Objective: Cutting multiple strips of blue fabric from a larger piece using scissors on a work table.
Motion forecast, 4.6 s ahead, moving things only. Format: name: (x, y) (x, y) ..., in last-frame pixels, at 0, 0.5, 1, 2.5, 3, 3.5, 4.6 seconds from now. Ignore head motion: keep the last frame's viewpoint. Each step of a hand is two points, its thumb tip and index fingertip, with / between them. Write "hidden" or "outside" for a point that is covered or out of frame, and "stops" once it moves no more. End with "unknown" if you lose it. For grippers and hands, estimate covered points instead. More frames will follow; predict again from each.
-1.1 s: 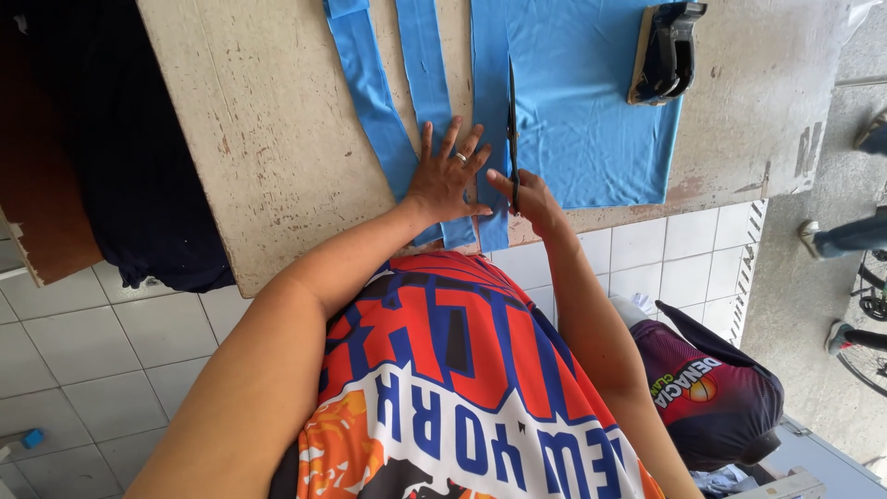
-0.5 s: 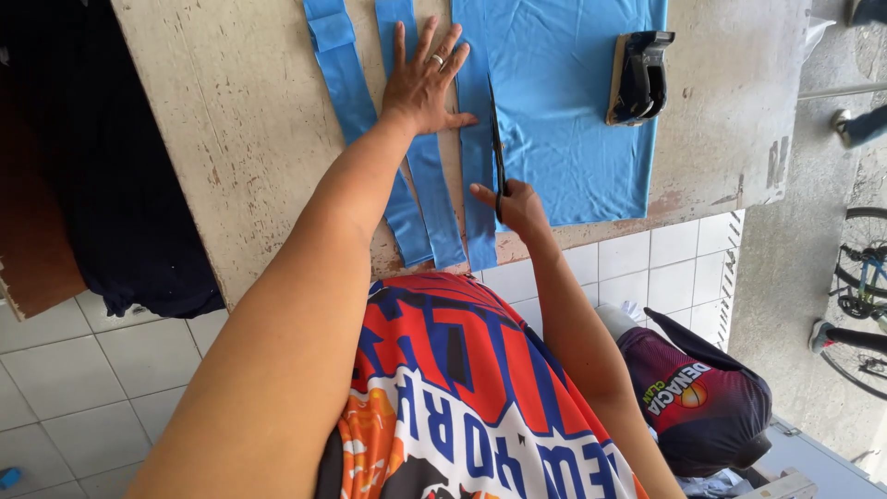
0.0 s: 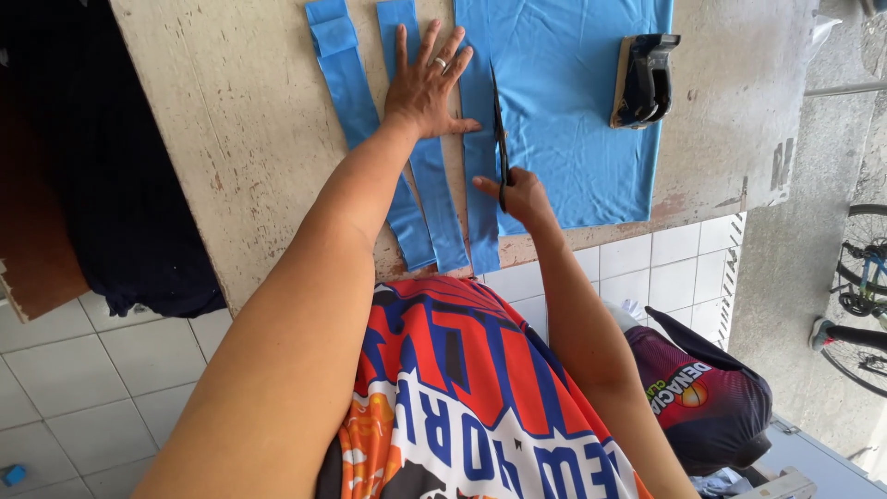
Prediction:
black scissors: (500, 143) (503, 117) (501, 93) (500, 57) (496, 37) (496, 19) (548, 257)
left hand: (482, 127)/(472, 46) (483, 127)/(474, 46) (487, 128)/(473, 47) (484, 55)/outside (483, 56)/outside (482, 55)/outside (540, 240)/(555, 168)
right hand: (477, 177)/(507, 191) (475, 152)/(503, 170) (471, 121)/(495, 149) (473, 91)/(511, 110) (468, 73)/(505, 93) (466, 52)/(486, 79) (496, 261)/(511, 269)

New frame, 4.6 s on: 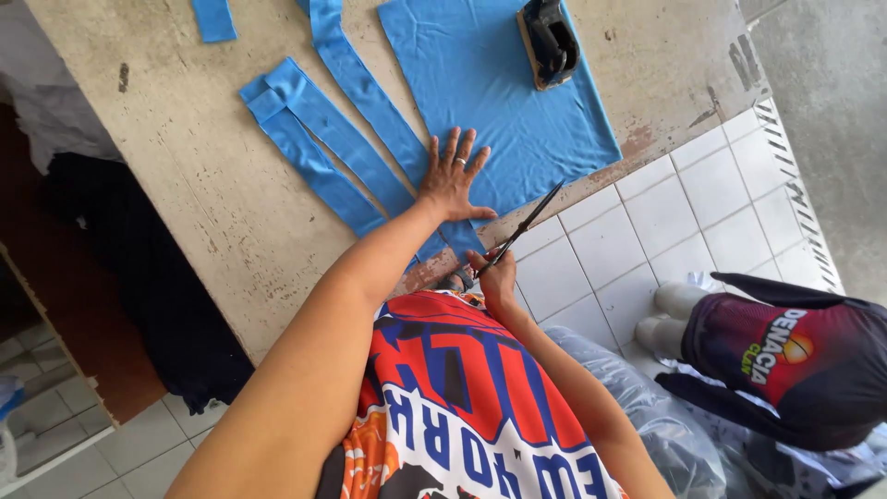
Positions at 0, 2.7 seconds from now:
black scissors: (518, 231) (532, 258)
left hand: (497, 214)/(486, 147) (448, 134)/(429, 88)
right hand: (469, 251)/(489, 255) (521, 286)/(531, 301)

